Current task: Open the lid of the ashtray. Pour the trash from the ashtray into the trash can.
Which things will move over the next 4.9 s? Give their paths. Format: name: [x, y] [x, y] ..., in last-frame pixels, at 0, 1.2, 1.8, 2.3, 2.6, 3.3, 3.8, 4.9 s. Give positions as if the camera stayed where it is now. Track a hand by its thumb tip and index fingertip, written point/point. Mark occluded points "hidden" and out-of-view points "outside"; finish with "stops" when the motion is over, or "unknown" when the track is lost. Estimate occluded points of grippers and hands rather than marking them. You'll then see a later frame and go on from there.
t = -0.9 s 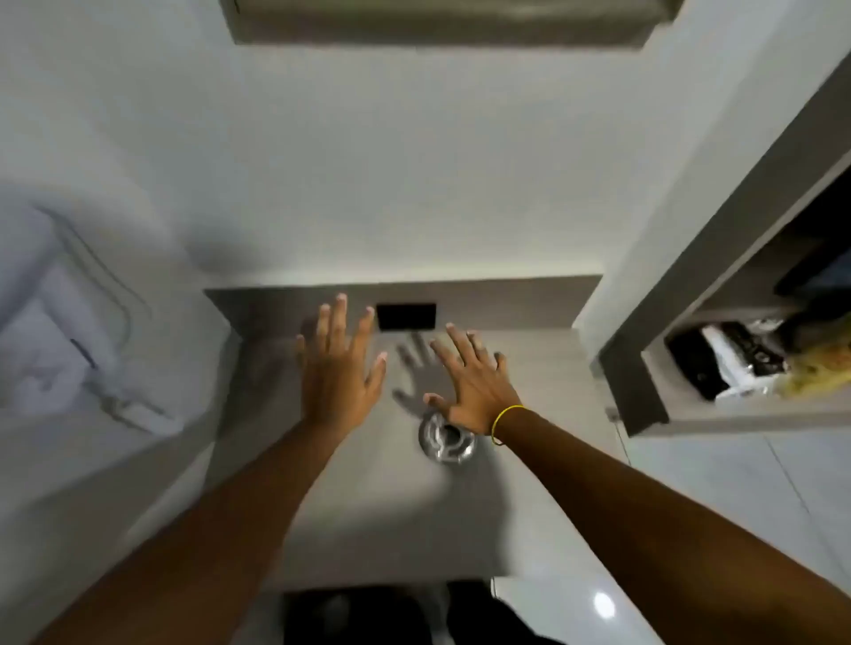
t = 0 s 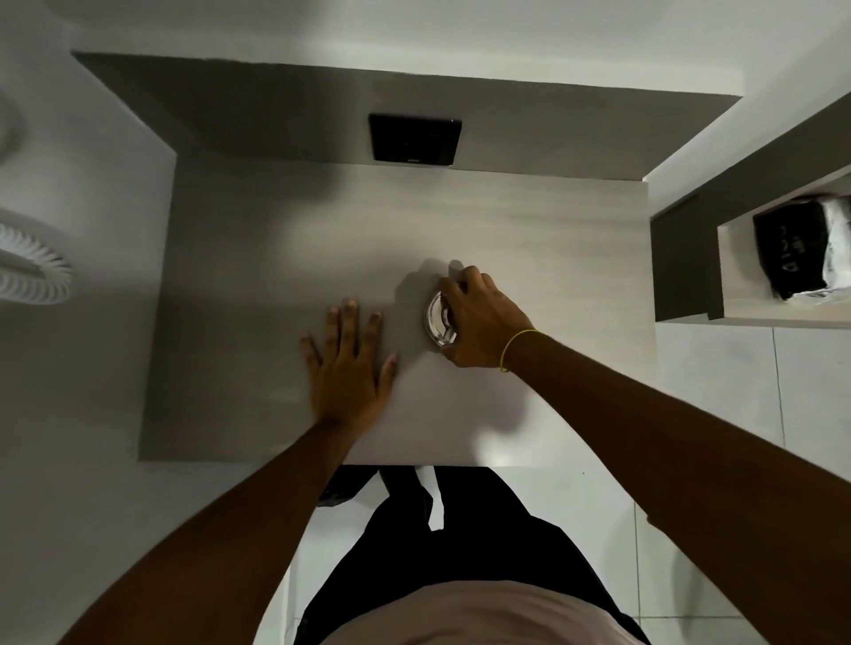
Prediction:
shiny metal ashtray lid with center hole: [456, 317] [552, 314] stops
round metal ashtray bowl: hidden [458, 315] [458, 315] [457, 317] [458, 322] [277, 521] hidden hidden
left hand: [390, 355]/[371, 314] [388, 355]/[367, 313] [388, 356]/[368, 315] [389, 356]/[369, 317] [374, 372]/[356, 336] [244, 560]/[216, 529] [297, 565]/[271, 537] [304, 563]/[275, 534]
right hand: [442, 358]/[448, 289] [533, 345]/[555, 278] [529, 337]/[554, 289] [487, 311]/[473, 283] [481, 323]/[469, 293] [293, 512]/[274, 491] [314, 474]/[274, 478] [322, 465]/[290, 470]

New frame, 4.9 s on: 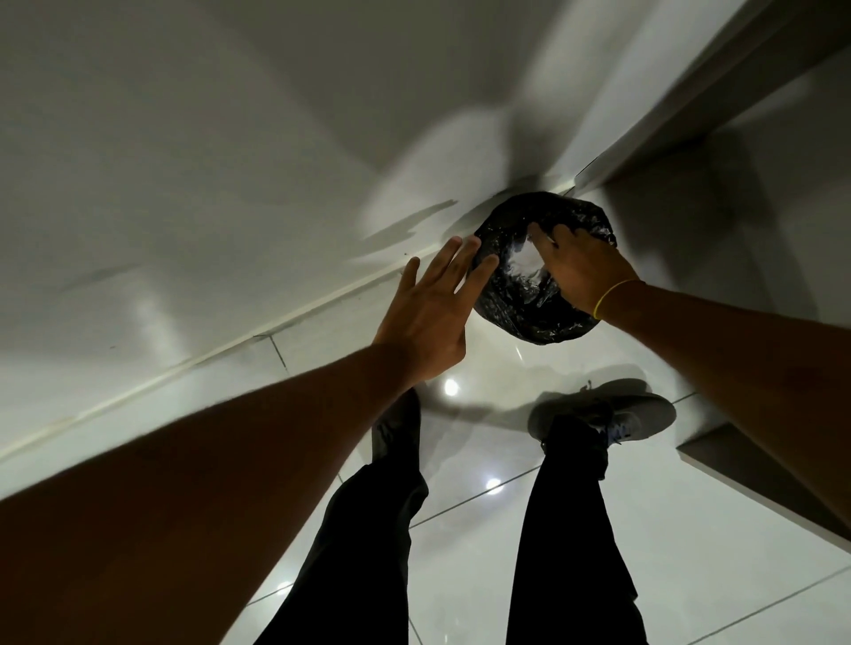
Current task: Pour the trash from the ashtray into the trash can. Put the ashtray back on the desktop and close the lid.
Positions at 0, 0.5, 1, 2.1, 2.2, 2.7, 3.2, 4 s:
round metal ashtray bowl: hidden [572, 276] outside outside outside outside outside hidden
left hand: [449, 320]/[485, 248] [483, 336]/[531, 249] [738, 325]/outside outside outside outside outside outside
right hand: [573, 268]/[538, 223] [597, 287]/[630, 232] outside outside outside outside unknown

